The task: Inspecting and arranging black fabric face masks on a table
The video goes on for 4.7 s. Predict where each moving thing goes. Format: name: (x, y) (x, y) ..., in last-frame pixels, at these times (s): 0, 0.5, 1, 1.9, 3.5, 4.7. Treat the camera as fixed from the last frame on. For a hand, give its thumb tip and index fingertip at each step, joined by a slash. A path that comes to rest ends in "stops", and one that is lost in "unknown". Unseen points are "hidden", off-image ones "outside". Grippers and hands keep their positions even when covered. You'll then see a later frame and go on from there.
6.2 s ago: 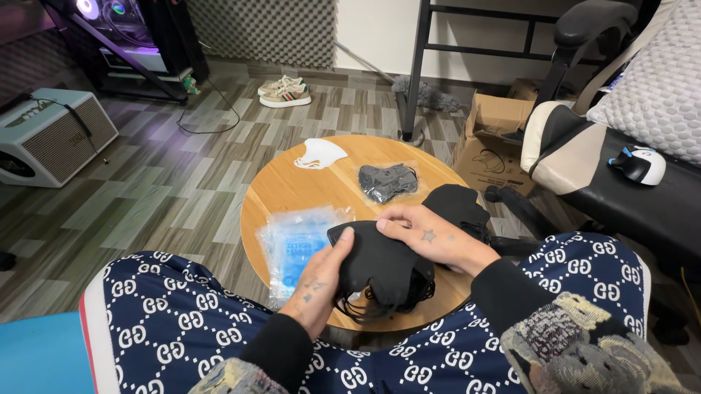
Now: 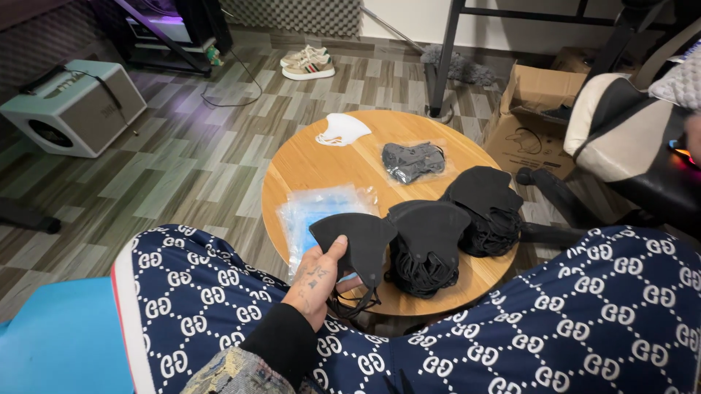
black and white gaming mouse: hidden hidden (687, 143) (687, 145) hidden outside

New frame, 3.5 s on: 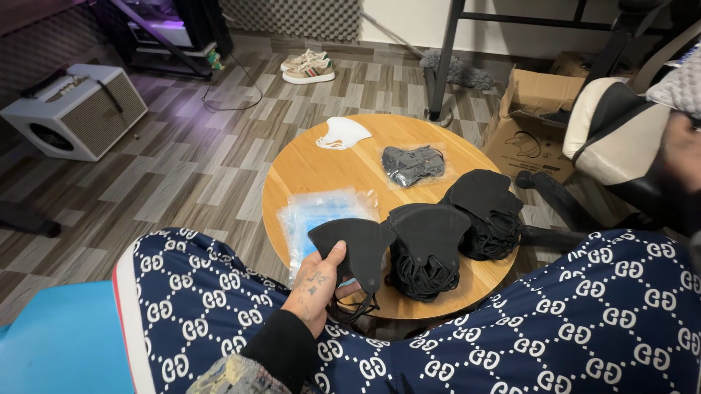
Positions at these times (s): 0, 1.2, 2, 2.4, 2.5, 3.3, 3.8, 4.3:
stack of black face masks: (354, 246) (355, 244) (361, 240) (359, 232) (365, 241) (386, 250) (394, 250) (389, 245)
black fabric face mask: (428, 229) (428, 229) (458, 219) (390, 255) (385, 251) (391, 248) (397, 248) hidden
left hand: (342, 240)/(354, 249) (340, 239)/(354, 242) (346, 236)/(358, 244) (370, 232)/(380, 238) (380, 231)/(385, 240) (375, 221)/(381, 236) (350, 214)/(366, 208) (380, 233)/(389, 238)
right hand: (667, 101)/(689, 93) (443, 218)/(450, 207) (474, 192)/(464, 197) (397, 226)/(395, 222) (395, 223)/(396, 219) (407, 213)/(401, 223) (408, 215)/(403, 239) (412, 204)/(404, 218)

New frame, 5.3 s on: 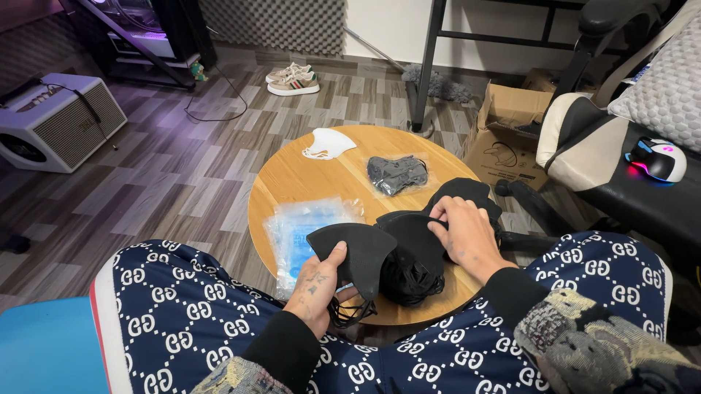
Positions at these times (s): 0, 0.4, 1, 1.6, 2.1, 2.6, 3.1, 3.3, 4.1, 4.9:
stack of black face masks: (355, 251) (354, 249) (348, 242) (366, 255) (380, 253) (377, 255) (360, 249) (360, 249) (358, 248) (347, 242)
black fabric face mask: (416, 235) (434, 234) (376, 258) (380, 256) (382, 251) hidden hidden hidden hidden hidden
black fabric face mask: hidden hidden hidden hidden hidden hidden hidden (407, 232) (417, 234) (370, 253)
left hand: (341, 243)/(346, 249) (342, 241)/(349, 247) (372, 237)/(377, 253) (375, 217)/(359, 241) (333, 222)/(346, 210) (334, 220)/(352, 212) (352, 243)/(364, 246) (349, 243)/(359, 249) (347, 244)/(356, 248) (368, 240)/(374, 244)
right hand: (430, 226)/(435, 221) (447, 207)/(441, 218) (382, 236)/(387, 228) (390, 228)/(390, 217) (392, 218)/(384, 231) (386, 221)/(379, 237) (410, 217)/(401, 215) (418, 240)/(419, 212) (429, 217)/(429, 216) (378, 231)/(379, 226)

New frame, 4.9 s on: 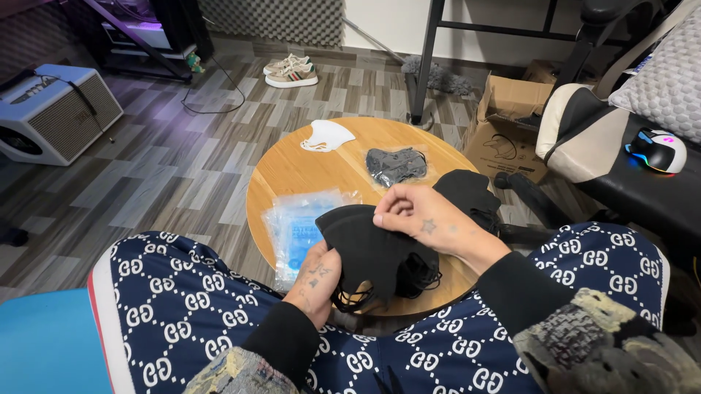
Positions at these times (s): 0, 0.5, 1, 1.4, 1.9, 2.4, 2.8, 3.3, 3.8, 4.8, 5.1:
stack of black face masks: (345, 232) (363, 243) (368, 245) (371, 245) (370, 242) (348, 237) (348, 238) (347, 237) (340, 227) (364, 243) (372, 243)
black fabric face mask: hidden hidden hidden hidden hidden (404, 223) (404, 223) (415, 220) (378, 247) (374, 242) (374, 241)
left hand: (367, 230)/(372, 235) (343, 202)/(376, 226) (348, 206)/(355, 214) (324, 211)/(342, 205) (365, 229)/(375, 245) (335, 230)/(341, 243) (336, 231)/(339, 245) (334, 230)/(340, 242) (357, 233)/(366, 235) (353, 220)/(365, 241) (331, 212)/(344, 209)
right hand: (377, 222)/(378, 216) (379, 215)/(380, 207) (385, 210)/(379, 221) (382, 214)/(373, 233) (378, 207)/(380, 226) (411, 235)/(412, 207) (417, 230)/(423, 201) (429, 201)/(430, 200) (382, 219)/(383, 221) (378, 211)/(377, 208) (386, 210)/(382, 222)

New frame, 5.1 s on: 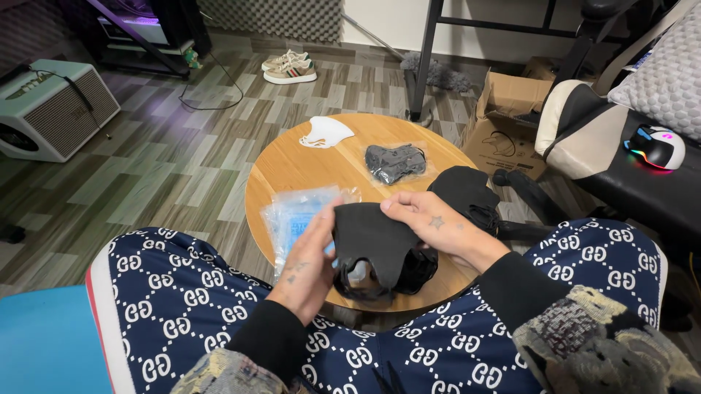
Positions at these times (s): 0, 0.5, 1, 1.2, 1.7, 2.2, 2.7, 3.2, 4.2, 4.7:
stack of black face masks: (372, 239) (374, 240) (371, 235) (367, 232) (351, 231) (350, 231) (335, 220) (356, 234) (370, 239) (369, 236)
black fabric face mask: hidden hidden hidden hidden (406, 220) (409, 220) (394, 238) (369, 232) (372, 236) hidden
left hand: (331, 207)/(344, 205) (329, 207)/(343, 197) (362, 218)/(373, 234) (360, 227)/(366, 238) (339, 229)/(345, 239) (340, 229)/(345, 239) (344, 224)/(352, 233) (368, 232)/(373, 238) (327, 204)/(340, 197) (328, 202)/(347, 207)
right hand: (387, 206)/(382, 218) (383, 208)/(377, 229) (381, 197)/(379, 215) (388, 188)/(381, 206) (416, 230)/(421, 200) (427, 206)/(428, 203) (404, 205)/(396, 207) (377, 208)/(384, 209) (383, 208)/(377, 229) (384, 205)/(380, 224)

